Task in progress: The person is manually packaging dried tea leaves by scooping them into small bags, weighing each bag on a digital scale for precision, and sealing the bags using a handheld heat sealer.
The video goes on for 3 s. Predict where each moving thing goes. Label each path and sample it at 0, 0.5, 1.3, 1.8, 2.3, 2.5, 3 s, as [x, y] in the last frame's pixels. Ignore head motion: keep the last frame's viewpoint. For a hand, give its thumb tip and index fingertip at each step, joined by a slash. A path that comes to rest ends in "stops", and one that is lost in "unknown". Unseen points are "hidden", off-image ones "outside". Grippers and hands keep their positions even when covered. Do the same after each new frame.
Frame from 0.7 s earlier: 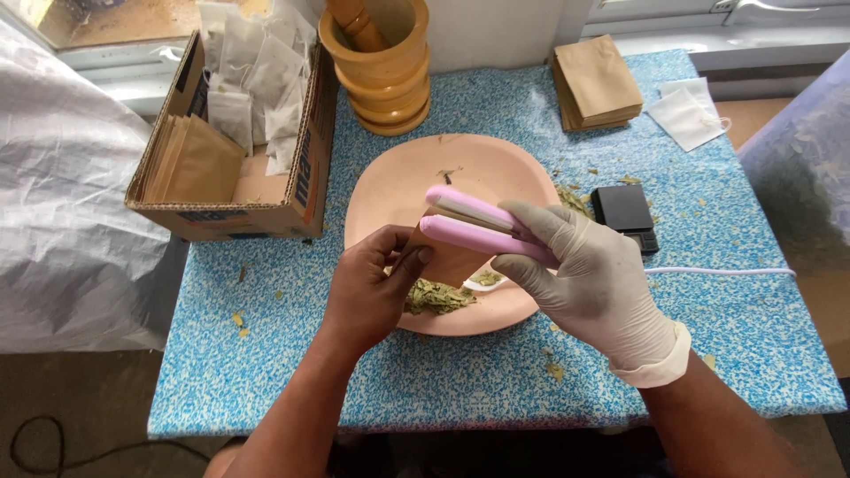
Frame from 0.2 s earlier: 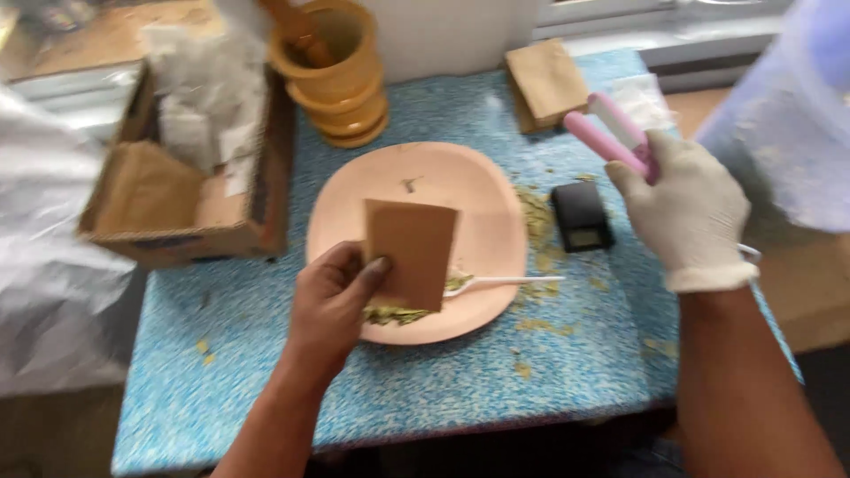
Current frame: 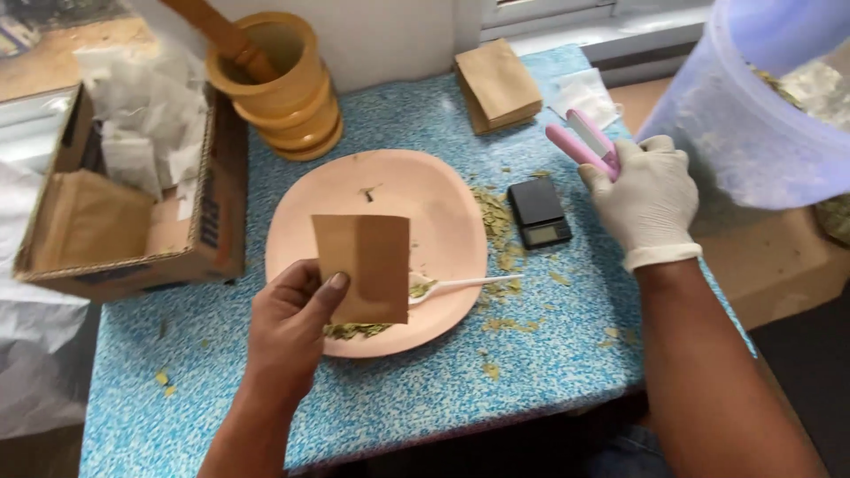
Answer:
pink handheld heat sealer: [603, 155] [604, 164] [589, 174] [589, 174] [589, 174] [589, 174] hidden
brown paper pouch: [364, 268] [360, 268] [342, 256] [342, 299] [264, 242] [50, 182] [56, 211]
left hand: [343, 277]/[351, 270] [343, 278]/[347, 265] [326, 268]/[329, 254] [298, 263]/[297, 232] [210, 260]/[203, 232] outside [24, 235]/[22, 239]
right hand: [584, 168]/[615, 163] [575, 175]/[624, 165] [370, 274]/[375, 231] [359, 299]/[352, 263] [375, 256]/[374, 206] [359, 246]/[359, 197] [363, 248]/[363, 198]

